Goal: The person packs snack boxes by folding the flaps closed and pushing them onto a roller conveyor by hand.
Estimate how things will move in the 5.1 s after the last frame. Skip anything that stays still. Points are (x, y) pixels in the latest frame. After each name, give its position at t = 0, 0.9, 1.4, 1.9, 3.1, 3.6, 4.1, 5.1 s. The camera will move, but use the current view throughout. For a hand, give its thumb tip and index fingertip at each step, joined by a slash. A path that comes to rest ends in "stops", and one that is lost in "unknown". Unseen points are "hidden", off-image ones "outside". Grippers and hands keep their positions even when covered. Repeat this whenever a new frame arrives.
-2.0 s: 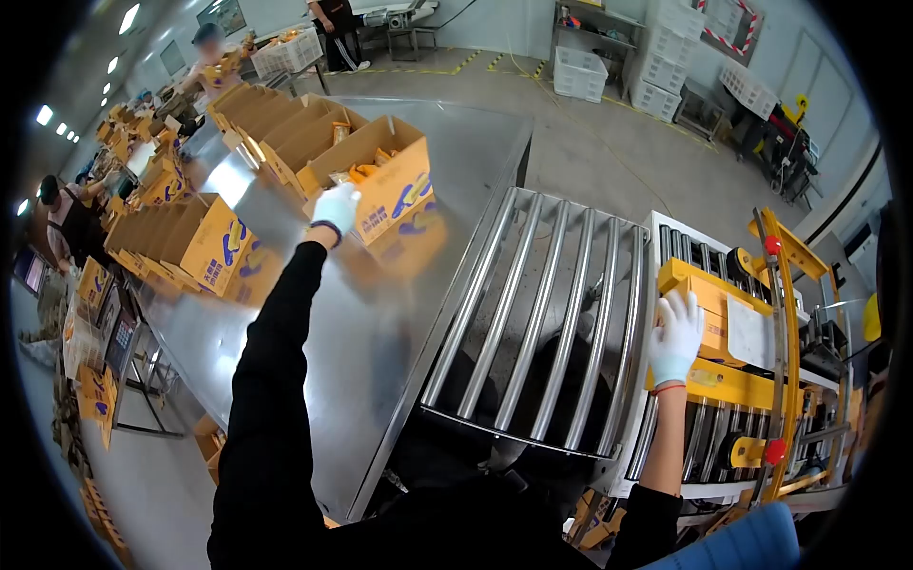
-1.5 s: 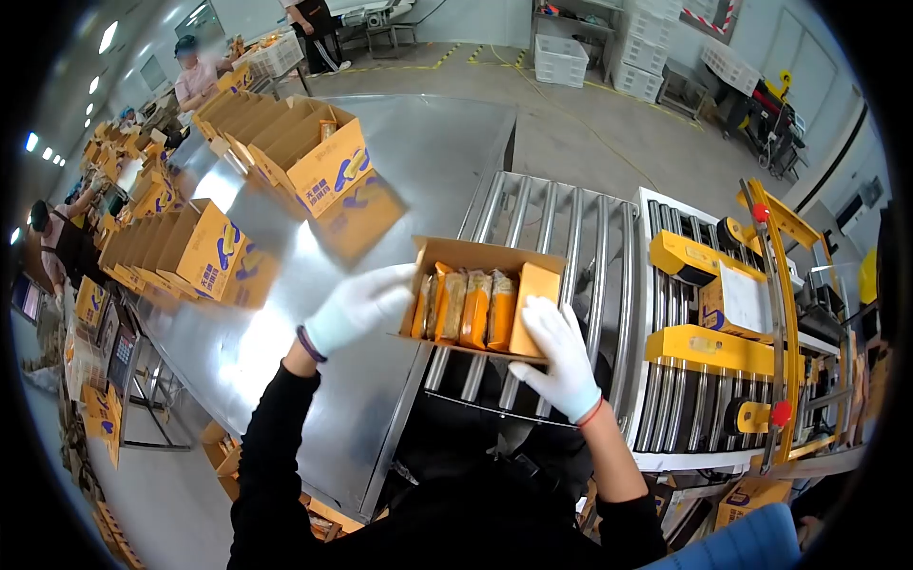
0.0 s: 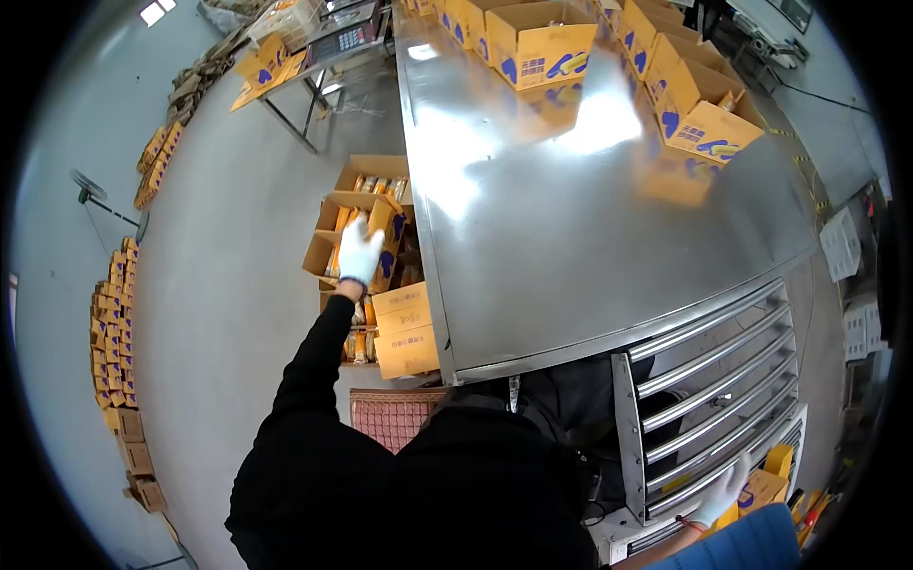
closed yellow snack carton: (408, 351) (410, 347) (362, 300) (703, 342) (795, 471) hidden hidden hidden
yellow snack carton: (539, 46) (539, 46) (539, 46) (539, 46) (539, 46) (604, 127) (688, 288) (768, 479)
left hand: (388, 236)/(371, 221) (423, 347)/(425, 328) (362, 322)/(327, 267) (654, 241)/(636, 215) (752, 468)/(765, 432) (648, 161)/(635, 148) (728, 270)/(718, 260) (774, 406)/(773, 393)
right hand: (732, 469)/(742, 455) (675, 436)/(677, 417) (672, 418)/(670, 402) (661, 509)/(673, 493) (744, 472)/(781, 462) (684, 468)/(695, 454) (703, 378)/(730, 348) (757, 446)/(779, 435)

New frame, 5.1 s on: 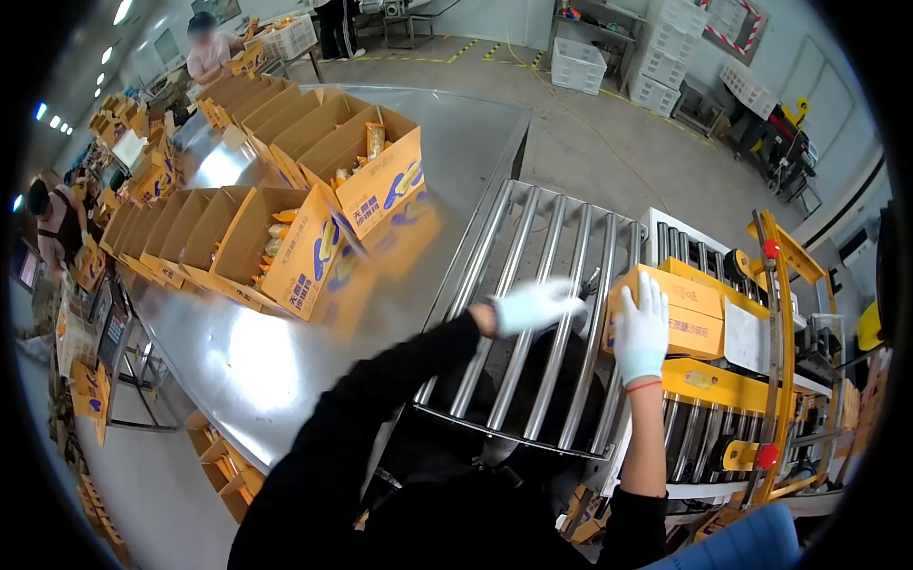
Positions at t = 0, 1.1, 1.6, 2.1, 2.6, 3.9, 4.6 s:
yellow snack carton: (364, 171) (550, 281) (671, 329) (731, 397) (731, 397) hidden hidden
yellow snack carton: (278, 254) (278, 254) (278, 254) (338, 289) (494, 319) (732, 345) hidden
yellow snack carton: (317, 142) (317, 142) (317, 142) (317, 142) (317, 142) (485, 319) (574, 310)
left hand: (574, 296)/(570, 281) (543, 238)/(530, 220) (585, 344)/(586, 324) (376, 326)/(369, 318) (484, 277)/(465, 265) (424, 319)/(428, 300) (541, 265)/(532, 252)
right hand: (619, 316)/(629, 286) (566, 305)/(609, 248) (626, 324)/(654, 282) (520, 356)/(549, 298) (535, 336)/(546, 280) (509, 377)/(507, 327) (582, 359)/(612, 296)

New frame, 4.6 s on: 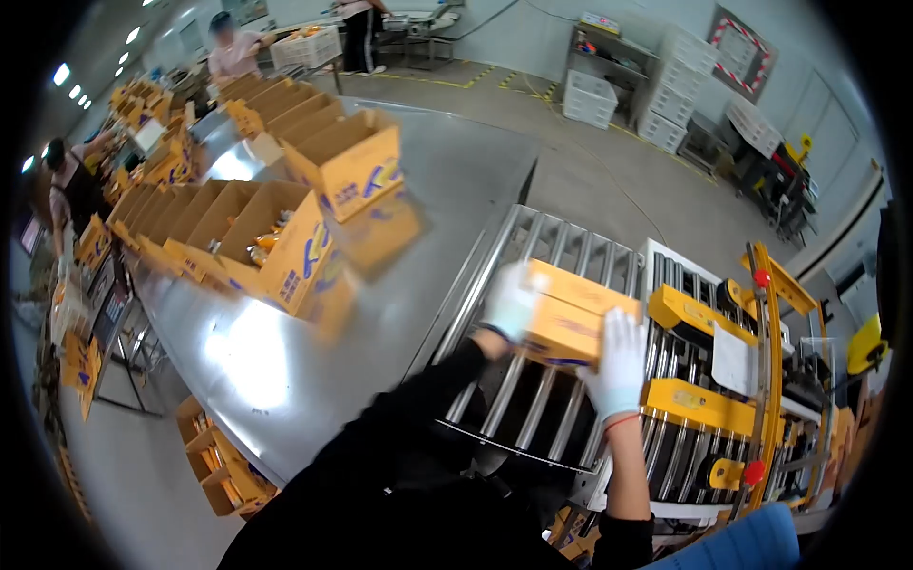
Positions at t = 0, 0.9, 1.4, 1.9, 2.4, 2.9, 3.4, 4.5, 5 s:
yellow snack carton: (573, 316) (705, 373) hidden hidden hidden hidden hidden hidden hidden
yellow snack carton: (274, 245) (397, 307) (427, 311) (523, 317) (687, 345) (719, 363) hidden hidden hidden
yellow snack carton: (347, 164) (347, 164) (347, 164) (347, 164) (400, 190) (497, 311) (494, 319) (712, 365) hidden
yellow snack carton: (307, 135) (307, 135) (307, 135) (307, 135) (307, 135) (307, 135) (307, 135) (501, 279) (580, 296)
left hand: (543, 283)/(536, 271) (369, 272)/(353, 238) (438, 291)/(429, 284) (491, 276)/(486, 270) (417, 215)/(413, 197) (440, 251)/(446, 245) (476, 268)/(457, 253) (509, 234)/(500, 227) (563, 253)/(551, 248)
right hand: (576, 373)/(608, 314) (478, 395)/(490, 332) (479, 321)/(492, 271) (547, 375)/(572, 316) (646, 344)/(652, 312) (520, 370)/(531, 326) (530, 346)/(562, 288) (520, 389)/(553, 333) (562, 351)/(572, 325)

